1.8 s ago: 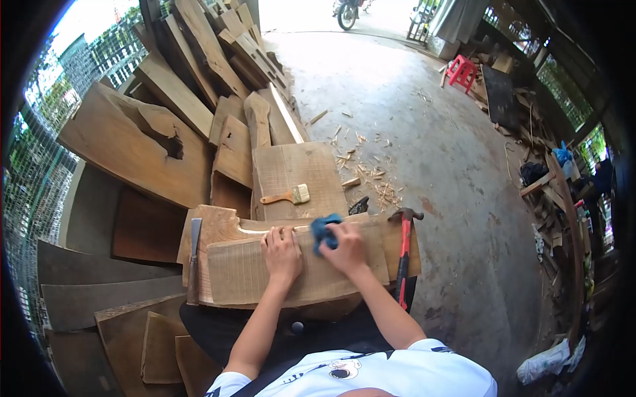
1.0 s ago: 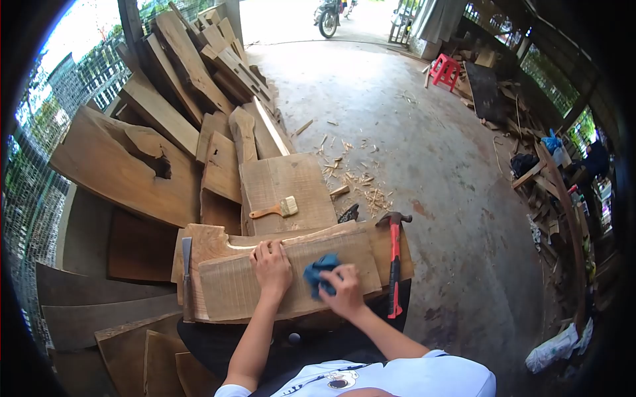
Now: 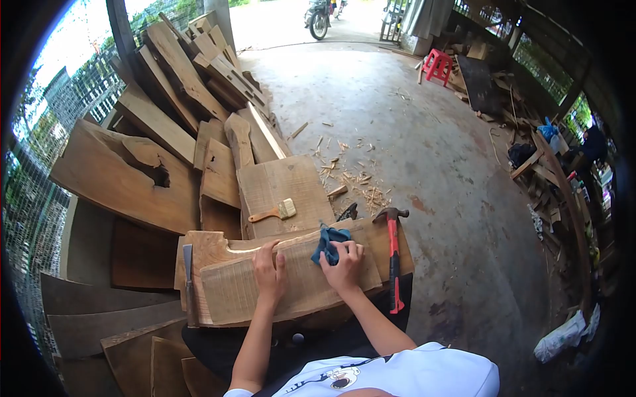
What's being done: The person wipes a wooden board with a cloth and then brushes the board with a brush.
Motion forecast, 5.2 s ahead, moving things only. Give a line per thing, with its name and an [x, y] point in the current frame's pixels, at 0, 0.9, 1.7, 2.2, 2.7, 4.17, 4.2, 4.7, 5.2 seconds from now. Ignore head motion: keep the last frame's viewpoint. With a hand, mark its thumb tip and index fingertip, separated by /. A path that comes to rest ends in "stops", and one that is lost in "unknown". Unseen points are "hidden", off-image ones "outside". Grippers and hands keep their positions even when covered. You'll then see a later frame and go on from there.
blue cloth: [330, 245] [284, 285] [247, 280] [250, 279] [259, 278] [276, 295] [270, 291] [267, 292] [283, 298]
left hand: [283, 252]/[278, 243] [295, 296]/[275, 275] [256, 278]/[242, 277] [256, 279]/[243, 277] [267, 280]/[255, 276] [279, 300]/[269, 292] [276, 298]/[266, 291] [275, 298]/[264, 291] [291, 307]/[281, 300]
right hand: [321, 256]/[330, 245] [560, 278]/[552, 124] [557, 245]/[544, 140] [299, 261]/[299, 252] stops

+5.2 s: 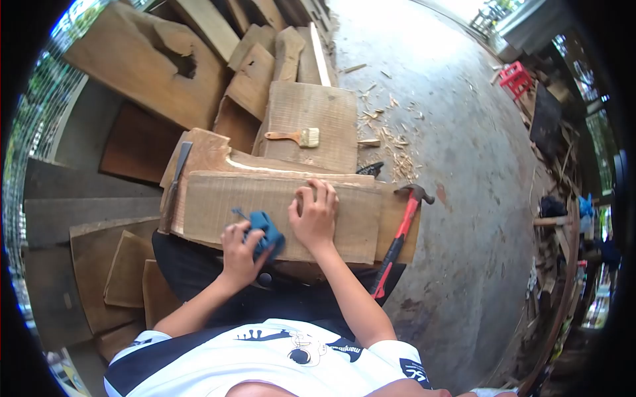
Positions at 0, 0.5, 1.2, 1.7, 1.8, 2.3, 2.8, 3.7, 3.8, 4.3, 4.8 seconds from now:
blue cloth: [264, 234] [246, 220] [212, 181] [200, 191] [199, 174] [198, 180] [217, 175] [220, 217] [214, 198] [198, 201] [203, 209]
left hand: [269, 247]/[262, 235] [253, 228]/[242, 218] [219, 182]/[206, 176] [207, 192]/[194, 185] [205, 177]/[192, 171] [204, 179]/[193, 173] [222, 176]/[213, 167] [226, 216]/[216, 207] [220, 200]/[209, 191] [205, 200]/[193, 192] [210, 207]/[197, 200]

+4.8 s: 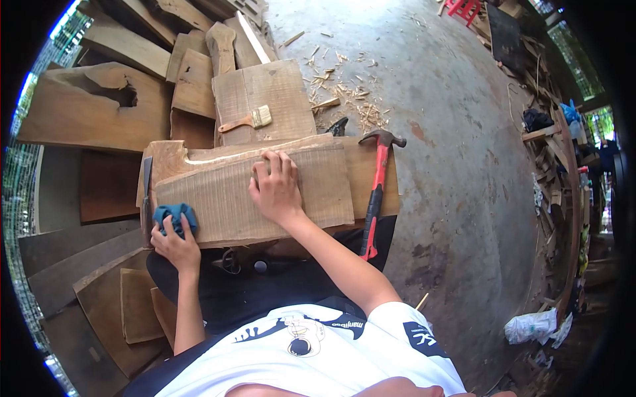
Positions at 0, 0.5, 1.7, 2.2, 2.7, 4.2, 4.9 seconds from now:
blue cloth: [176, 220] [178, 204] [206, 200] [239, 216] [222, 214] [282, 188] [303, 173]
left hand: [181, 215]/[168, 214] [185, 202]/[174, 198] [216, 206]/[208, 202] [244, 220]/[233, 213] [236, 232]/[206, 200] unknown
right hand: [253, 182]/[259, 169] [253, 182]/[259, 168] [253, 182]/[258, 169] [253, 181]/[256, 169] [227, 221]/[224, 205] [281, 204]/[281, 192] [295, 192]/[298, 181]

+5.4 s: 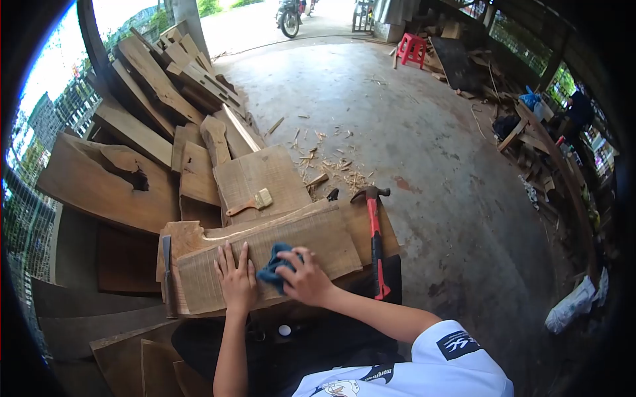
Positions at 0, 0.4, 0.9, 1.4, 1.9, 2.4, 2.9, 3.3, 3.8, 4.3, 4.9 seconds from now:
blue cloth: [279, 267] [283, 274] [318, 224] [265, 263] [211, 273] [247, 277] [240, 283] [268, 276] [201, 332] [203, 324] [183, 341]
flat wooden board with saw marks: [268, 260] [268, 260] [268, 260] [268, 260] [268, 260] [268, 260] [268, 260] [268, 260] [264, 268] [271, 266] [273, 289]
left hand: [250, 263]/[244, 244] [249, 263]/[243, 243] [250, 264]/[244, 244] [284, 272]/[262, 246] [222, 270]/[213, 265] [256, 280]/[250, 273] [257, 288]/[248, 282] [281, 281]/[272, 274] [198, 317]/[184, 312] [208, 318]/[191, 311] [180, 325]/[166, 317]
right hand: [288, 273]/[285, 262] [293, 282]/[288, 272] [317, 239]/[317, 230] [285, 247]/[278, 234] [289, 240]/[289, 227] [288, 239]/[288, 228] [288, 239]/[288, 228] [289, 239]/[289, 227] [320, 219]/[323, 202] [331, 254]/[347, 231] [366, 290]/[366, 246]

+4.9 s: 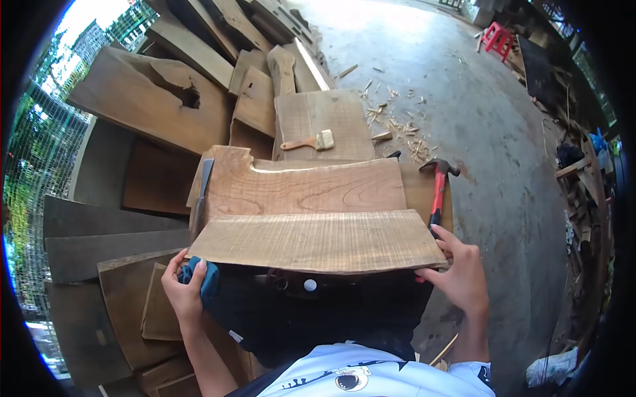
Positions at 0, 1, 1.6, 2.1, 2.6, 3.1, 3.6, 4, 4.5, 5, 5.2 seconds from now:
blue cloth: [201, 279] [231, 226] [288, 209] [268, 182] [300, 185] [307, 189] [326, 175] [266, 182] [263, 183] [277, 180] [294, 171]
flat wooden board with saw marks: [316, 241] [318, 202] stops
left hand: [202, 261]/[188, 248] [232, 194]/[217, 200] [291, 198]/[279, 186] [275, 178]/[266, 171] [313, 189]/[299, 171] [291, 196]/[284, 174] [289, 197]/[281, 178] [295, 210]/[288, 213] [304, 214]/[296, 219] stops
right hand: [420, 274]/[436, 226] [413, 176]/[420, 181] [399, 188]/[417, 181] [400, 187]/[418, 180] [388, 188]/[402, 172] [307, 188]/[314, 171] [320, 174]/[326, 162] [264, 180]/[260, 171] [259, 178]/[254, 174] [274, 177]/[269, 172] [291, 171]/[289, 164]

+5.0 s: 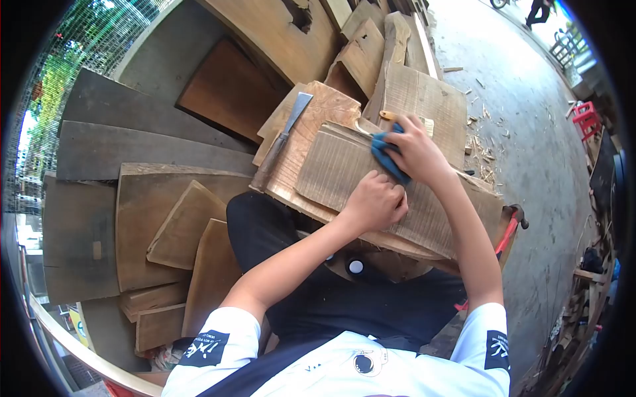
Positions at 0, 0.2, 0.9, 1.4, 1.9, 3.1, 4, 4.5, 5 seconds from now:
blue cloth: [390, 153] [412, 154] [453, 157] [451, 203] [437, 184] [435, 240] [492, 212] [477, 196] [472, 188]
left hand: [401, 199]/[391, 201] [401, 199]/[391, 200] [438, 156]/[444, 134] [443, 179]/[444, 163] [414, 176]/[418, 157] stops
right hand: [388, 148]/[385, 140] [409, 152]/[411, 144] [457, 143]/[444, 131] [454, 194]/[463, 189] [445, 177]/[455, 170] [441, 238]/[447, 229] [488, 207]/[494, 203] [477, 192]/[484, 187] [474, 183]/[479, 178]

